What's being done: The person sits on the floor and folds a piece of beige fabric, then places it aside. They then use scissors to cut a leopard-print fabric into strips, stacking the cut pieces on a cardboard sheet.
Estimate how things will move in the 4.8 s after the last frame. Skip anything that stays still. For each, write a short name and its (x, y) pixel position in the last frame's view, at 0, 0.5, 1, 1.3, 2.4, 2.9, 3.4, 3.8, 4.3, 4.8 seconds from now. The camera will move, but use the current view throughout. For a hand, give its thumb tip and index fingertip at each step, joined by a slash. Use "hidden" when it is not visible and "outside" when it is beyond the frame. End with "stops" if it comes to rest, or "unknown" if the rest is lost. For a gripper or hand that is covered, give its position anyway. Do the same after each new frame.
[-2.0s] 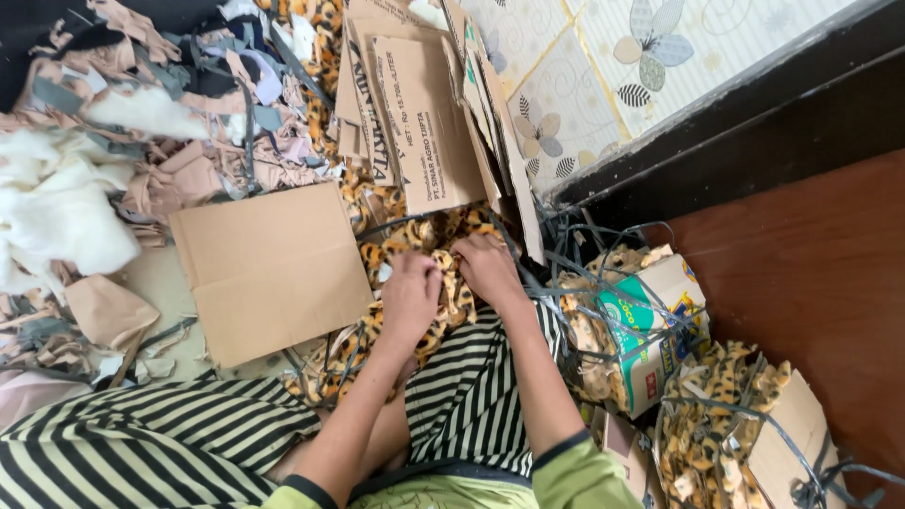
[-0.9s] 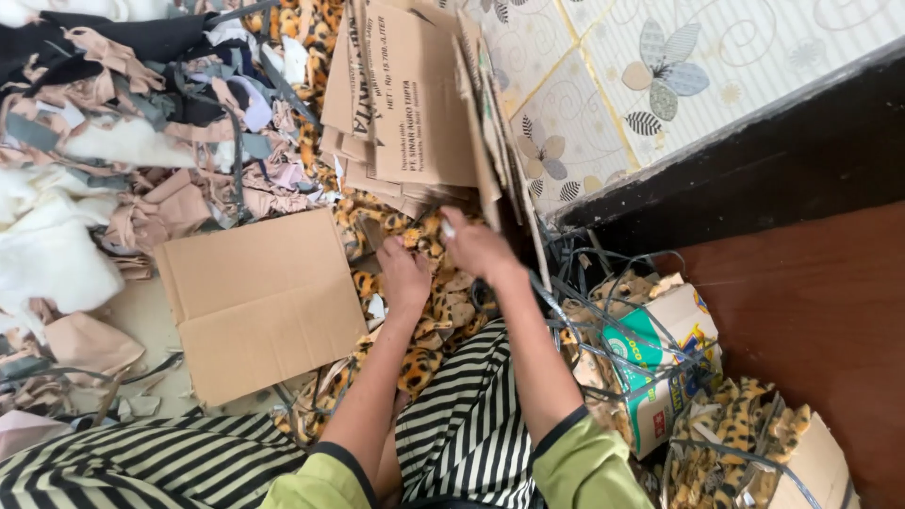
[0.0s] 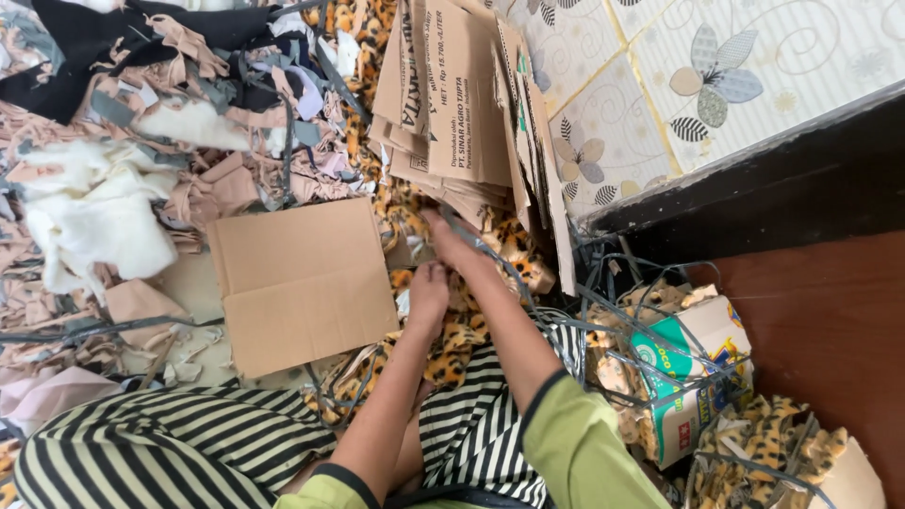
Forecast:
black-handled scissors: hidden hidden hidden hidden hidden (426, 334) (416, 313) (361, 295) (348, 285) (358, 271)
leopard-print fabric strip: hidden hidden hidden (464, 270) (425, 260) (394, 265) (368, 261) (361, 259) (355, 245) (358, 242)
dark grey plastic string: hidden hidden hidden hidden hidden hidden hidden hidden (428, 274) (417, 349)
left hand: (441, 267)/(443, 263) (456, 259)/(426, 256) (490, 307)/(489, 311) (512, 317)/(506, 301) (463, 295)/(453, 290) (387, 266)/(355, 244) (367, 297)/(383, 269) (373, 293)/(374, 294) (340, 281)/(344, 275) (352, 267)/(356, 267)
right hand: (430, 231)/(419, 222) (492, 340)/(476, 331) (479, 285)/(490, 267) (513, 279)/(511, 268) (467, 286)/(464, 274) (404, 351)/(410, 327) (421, 288)/(401, 290) (381, 219)/(361, 208) (498, 293)/(479, 276) (396, 412)/(399, 415)

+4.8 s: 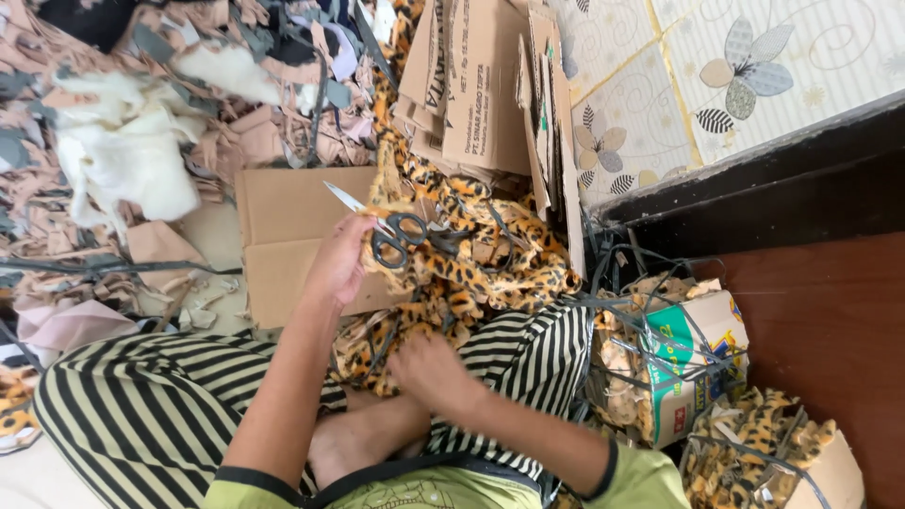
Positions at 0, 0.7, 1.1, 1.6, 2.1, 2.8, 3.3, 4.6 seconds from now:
black-handled scissors: (379, 226) (401, 239) (398, 251) (477, 255) (532, 219) (545, 216) (503, 266) (374, 231)
leopard-print fabric strip: (382, 198) (403, 210) (393, 206) (364, 224) (384, 210) (445, 217) (405, 216) (348, 199)
dark grey plastic string: (431, 304) (461, 395) (468, 402) stops
left hand: (374, 221)/(377, 223) (400, 235)/(402, 231) (400, 248)/(396, 236) (357, 263)/(351, 214) (379, 252)/(384, 218) (488, 249)/(482, 251) (415, 240)/(396, 212) (338, 231)/(341, 222)
right hand: (405, 365)/(408, 368) (497, 308)/(492, 304) (406, 283)/(404, 235) (472, 296)/(467, 273) (523, 287)/(530, 242) (541, 285)/(538, 247) (510, 290)/(504, 271) (375, 251)/(366, 239)

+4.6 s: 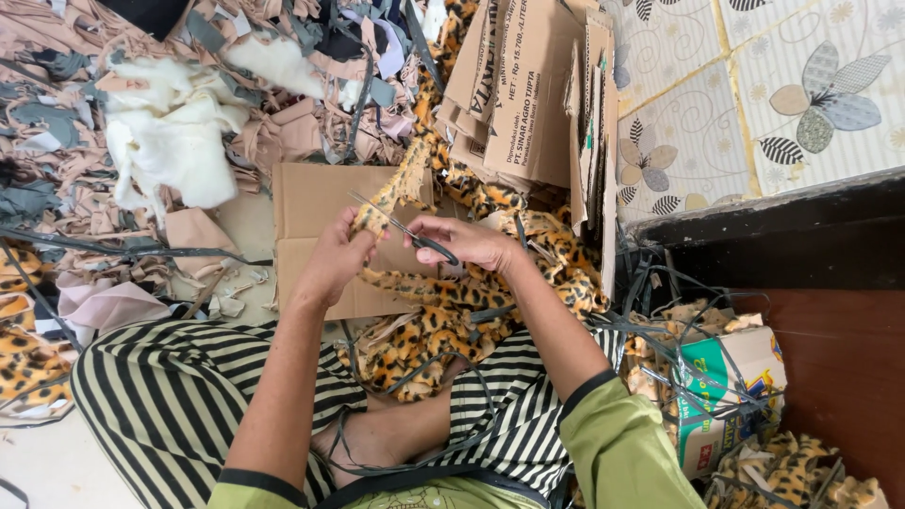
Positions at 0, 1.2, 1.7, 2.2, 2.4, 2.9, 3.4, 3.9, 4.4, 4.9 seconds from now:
black-handled scissors: (412, 236) (409, 231) (416, 236) (426, 238) (427, 238) (423, 244) (412, 202) (471, 184) (486, 171) (499, 229)
leopard-print fabric strip: (387, 201) (399, 193) (401, 193) (409, 193) (414, 194) (421, 219) (382, 263) (379, 257) (361, 257) (359, 250)
left hand: (374, 233)/(379, 223) (395, 224)/(393, 229) (397, 230)/(397, 230) (401, 233)/(400, 237) (390, 229)/(401, 236) (413, 250)/(423, 260) (349, 229)/(352, 218) (305, 213)/(311, 206) (288, 226)/(299, 222) (255, 250)/(239, 238)
right hand: (412, 258)/(401, 243) (404, 254)/(399, 244) (412, 261)/(407, 248) (423, 266)/(424, 253) (428, 270)/(430, 258) (421, 275)/(421, 262) (412, 235)/(423, 205) (453, 205)/(469, 184) (510, 197)/(505, 180) (482, 276)/(483, 246)

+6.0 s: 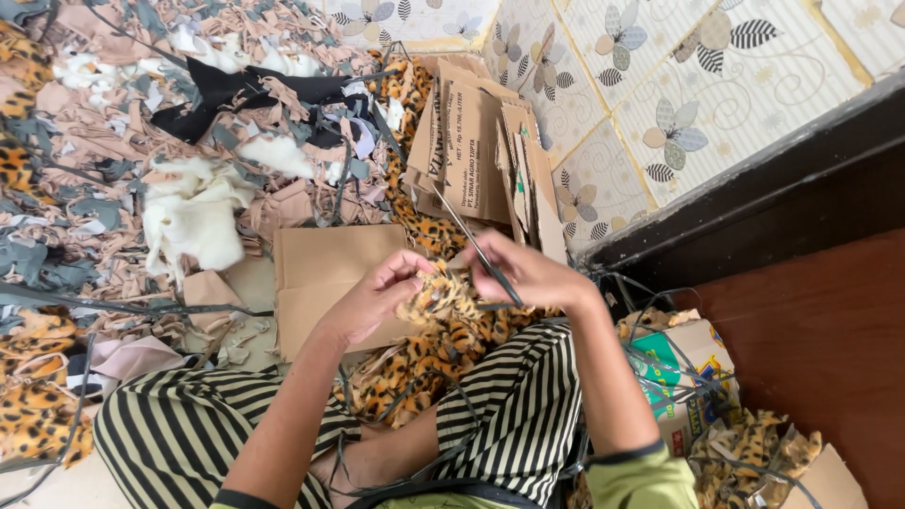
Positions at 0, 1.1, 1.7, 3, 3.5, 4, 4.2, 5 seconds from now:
black-handled scissors: (478, 250) (438, 319) (434, 317) (434, 302) (428, 281) (424, 274) (412, 269) (396, 274)
leopard-print fabric strip: (436, 293) (394, 307) (397, 312) (397, 322) (394, 302) (340, 253) (350, 268) (333, 259)
left hand: (420, 289)/(429, 270) (406, 302)/(412, 276) (414, 311)/(422, 282) (431, 320)/(444, 288) (414, 284)/(416, 249) (328, 255)/(315, 228) (340, 264)/(342, 236) (309, 228)/(302, 217)
right hand: (467, 293)/(459, 265) (433, 348)/(421, 337) (425, 347)/(421, 333) (417, 317)/(416, 328) (407, 297)/(409, 295) (389, 298)/(406, 273) (379, 282)/(403, 257) (380, 289)/(394, 262)

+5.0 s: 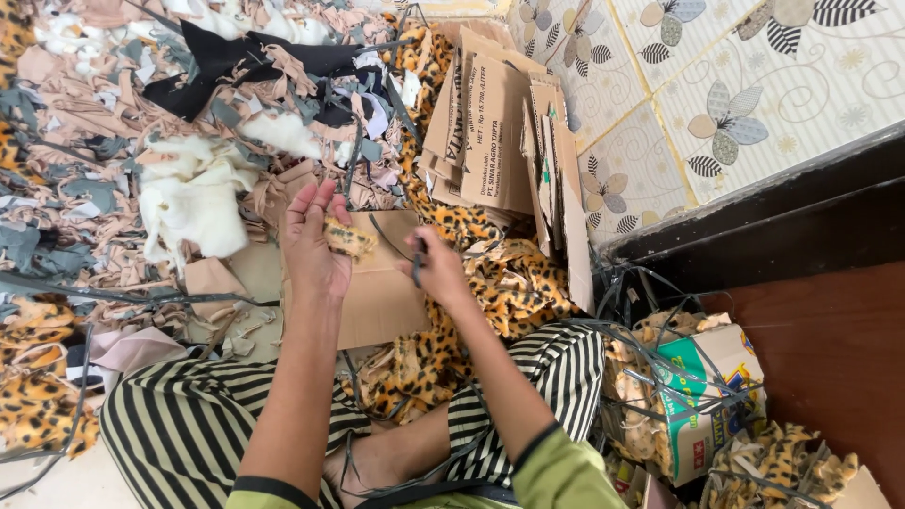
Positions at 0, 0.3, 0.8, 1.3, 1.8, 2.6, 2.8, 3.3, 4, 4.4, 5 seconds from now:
black-handled scissors: (410, 254) (425, 230) (419, 235) (412, 227) (418, 222) (422, 225) (424, 224) (471, 251) (503, 275) (564, 220) (541, 218)
leopard-print fabric strip: (346, 240) (345, 248) (380, 225) (367, 262) (364, 259) (362, 250) (360, 247) (362, 227) stops
leopard-print fabric strip: hidden hidden hidden hidden hidden hidden hidden hidden (465, 289) (458, 263) (435, 260)
left hand: (320, 206)/(313, 194) (307, 209)/(299, 196) (352, 193)/(346, 177) (305, 235)/(292, 221) (319, 255)/(297, 251) (297, 251)/(281, 251) (290, 250)/(276, 250) (460, 318)/(432, 319) (459, 270)/(471, 265) (404, 298)/(408, 287) (363, 282)/(369, 256)
right hand: (394, 270)/(409, 243) (439, 262)/(436, 236) (390, 251)/(404, 225) (404, 257)/(412, 232) (407, 244)/(415, 228) (419, 248)/(426, 232) (420, 245)/(431, 230) (447, 262)/(456, 238) (480, 290)/(486, 260) (539, 240)/(546, 213) (524, 255)/(525, 226)

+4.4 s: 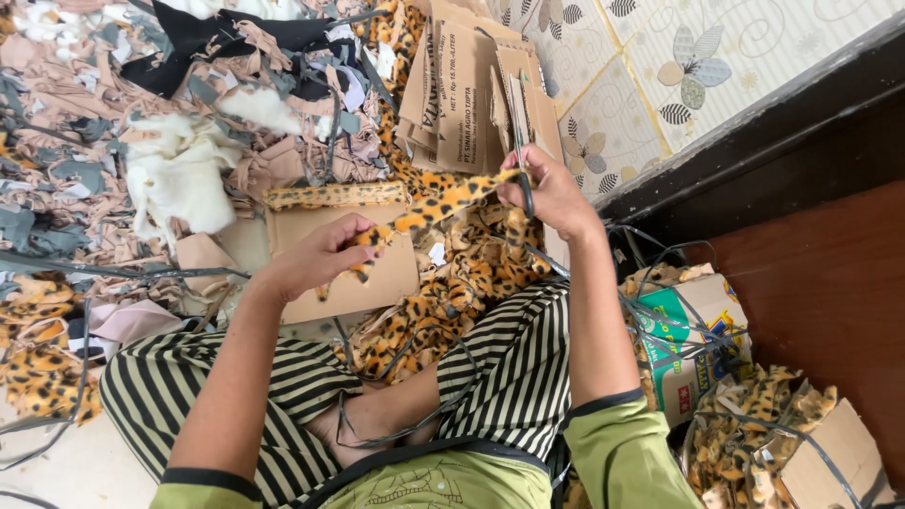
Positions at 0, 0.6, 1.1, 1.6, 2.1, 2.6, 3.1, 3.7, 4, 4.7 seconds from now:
black-handled scissors: (522, 170) (501, 170) (446, 221) (459, 298) (439, 261) (442, 261) (446, 270) (449, 255) (457, 251) (486, 193)
leopard-print fabric strip: (421, 216) (404, 219) (359, 247) (332, 252) (319, 267) (315, 270) (314, 275) (313, 277) (311, 279) (377, 234)
left hand: (370, 251)/(375, 242) (337, 246)/(342, 221) (315, 273)/(313, 242) (430, 250)/(432, 245) (428, 245)/(426, 250) (427, 250)/(427, 253) (427, 255)/(428, 259) (430, 256)/(440, 253) (430, 246)/(433, 248) (329, 245)/(332, 242)
right hand: (499, 191)/(505, 165) (486, 207)/(487, 180) (436, 255)/(442, 233) (445, 302)/(438, 309) (422, 266)/(421, 272) (424, 268)/(427, 277) (430, 278)/(435, 288) (428, 263)/(429, 269) (433, 250)/(435, 254) (452, 215)/(468, 199)

